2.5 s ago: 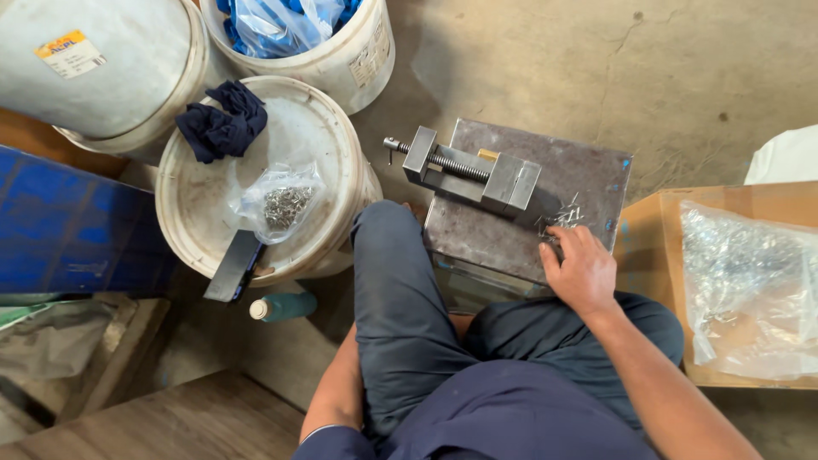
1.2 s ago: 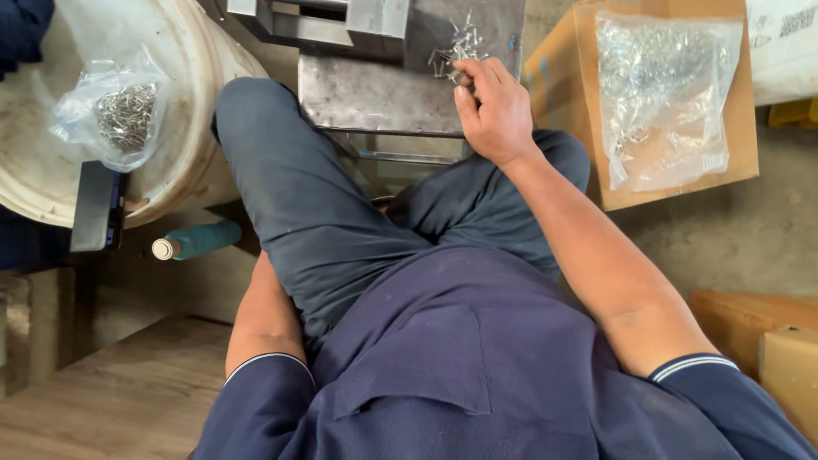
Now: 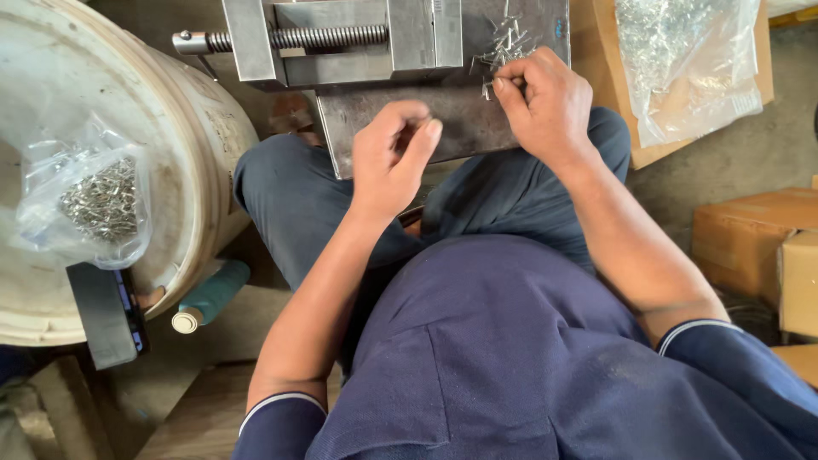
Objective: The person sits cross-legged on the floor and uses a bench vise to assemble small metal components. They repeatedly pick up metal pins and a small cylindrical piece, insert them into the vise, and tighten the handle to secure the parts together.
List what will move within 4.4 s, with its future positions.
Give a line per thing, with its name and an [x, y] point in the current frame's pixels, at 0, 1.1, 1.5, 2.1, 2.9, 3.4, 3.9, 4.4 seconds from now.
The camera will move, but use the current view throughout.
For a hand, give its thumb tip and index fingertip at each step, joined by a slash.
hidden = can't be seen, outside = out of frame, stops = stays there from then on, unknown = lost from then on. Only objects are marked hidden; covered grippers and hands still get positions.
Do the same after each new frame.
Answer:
small metal pin: hidden [457, 77] [450, 16] [446, 17] hidden hidden hidden hidden
small metal pin: hidden hidden hidden hidden [481, 91] [449, 75] outside hidden
left hand: [433, 123]/[429, 116] [447, 88]/[463, 101] [450, 97]/[460, 101] [449, 90]/[457, 94] [457, 100]/[455, 73] [437, 90]/[451, 94] [442, 97]/[451, 94] [435, 90]/[443, 89]
right hand: [496, 83]/[502, 79] [469, 72]/[474, 69] [462, 14]/[467, 16] [489, 20]/[485, 5] [487, 90]/[486, 93] [461, 73]/[470, 68] outside [486, 36]/[487, 34]

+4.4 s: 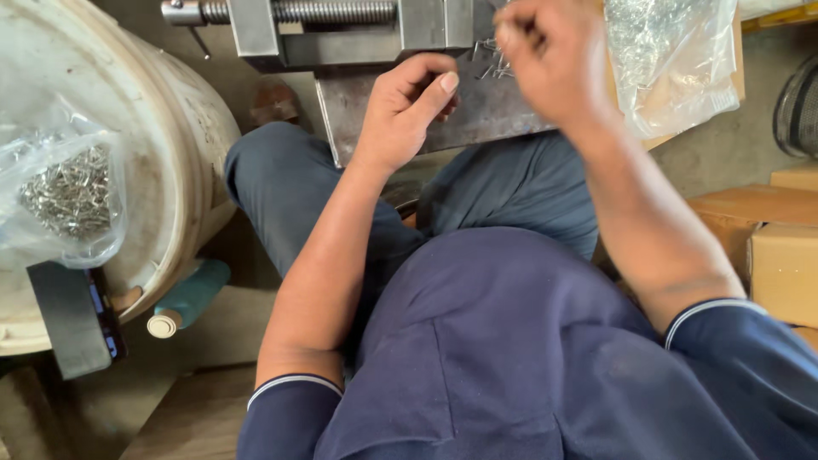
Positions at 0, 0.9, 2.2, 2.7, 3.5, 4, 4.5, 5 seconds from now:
small metal pin: hidden hidden [470, 74] [467, 93] outside hidden hidden hidden
left hand: [451, 81]/[458, 81] [458, 84]/[458, 75] [467, 94]/[466, 87] [469, 105]/[455, 104] [462, 87]/[460, 73] [457, 78]/[453, 64] [457, 68]/[450, 65] [463, 78]/[454, 70]
right hand: [504, 25]/[505, 23] [484, 74]/[490, 75] [481, 66]/[481, 69] [478, 94]/[479, 84] outside [530, 43]/[531, 32] [514, 61]/[513, 43] [506, 61]/[507, 58]

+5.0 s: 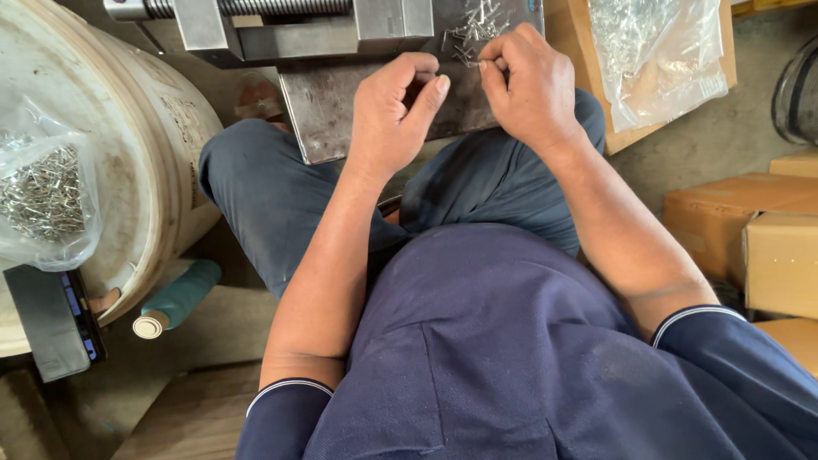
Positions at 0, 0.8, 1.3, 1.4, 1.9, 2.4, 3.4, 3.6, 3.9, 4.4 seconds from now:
small metal pin: [474, 63] [472, 68] [446, 74] [447, 78] outside outside outside hidden hidden hidden
right hand: [487, 61]/[488, 58] [479, 63]/[479, 59] [455, 76]/[456, 67] [456, 80]/[456, 68] outside outside outside outside [518, 36]/[518, 25] [483, 57]/[494, 52]

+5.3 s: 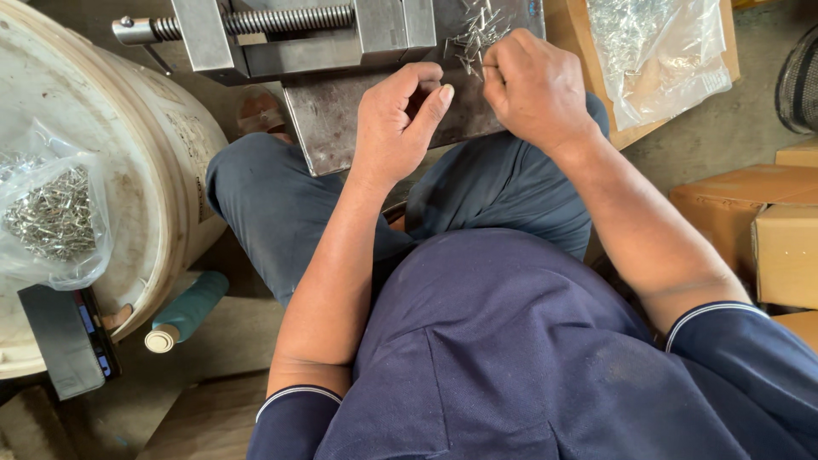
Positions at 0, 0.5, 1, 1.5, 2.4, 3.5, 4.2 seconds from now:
small metal pin: hidden [456, 95] [439, 29] outside hidden hidden hidden
small metal pin: hidden hidden hidden hidden [470, 72] [453, 84] [449, 83]
left hand: [448, 92]/[439, 82] [447, 99]/[446, 93] [430, 87]/[433, 84] [444, 91]/[438, 84] [442, 91]/[436, 85] [447, 98]/[446, 98] [442, 91]/[446, 103]
right hand: [490, 69]/[499, 71] [469, 87]/[469, 96] [445, 31]/[453, 30] outside [481, 77]/[482, 66] [469, 79]/[468, 69] [459, 81]/[465, 73]

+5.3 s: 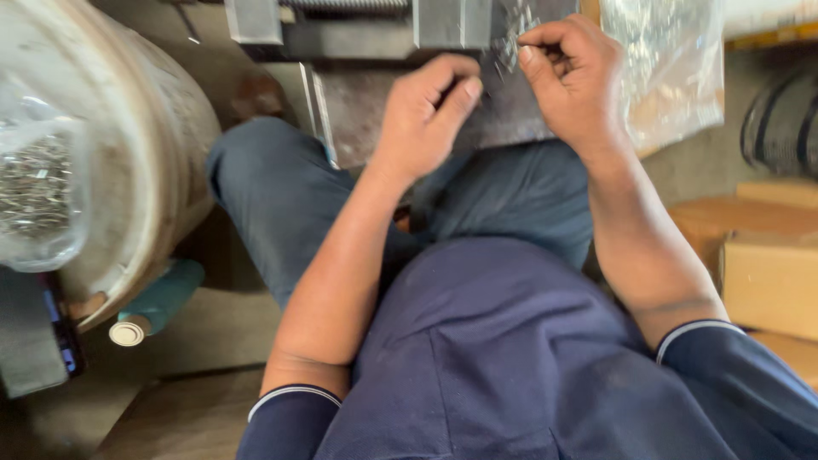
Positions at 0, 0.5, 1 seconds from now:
right hand: [524, 56]/[526, 51] [500, 88]/[504, 79] [500, 88]/[499, 82]

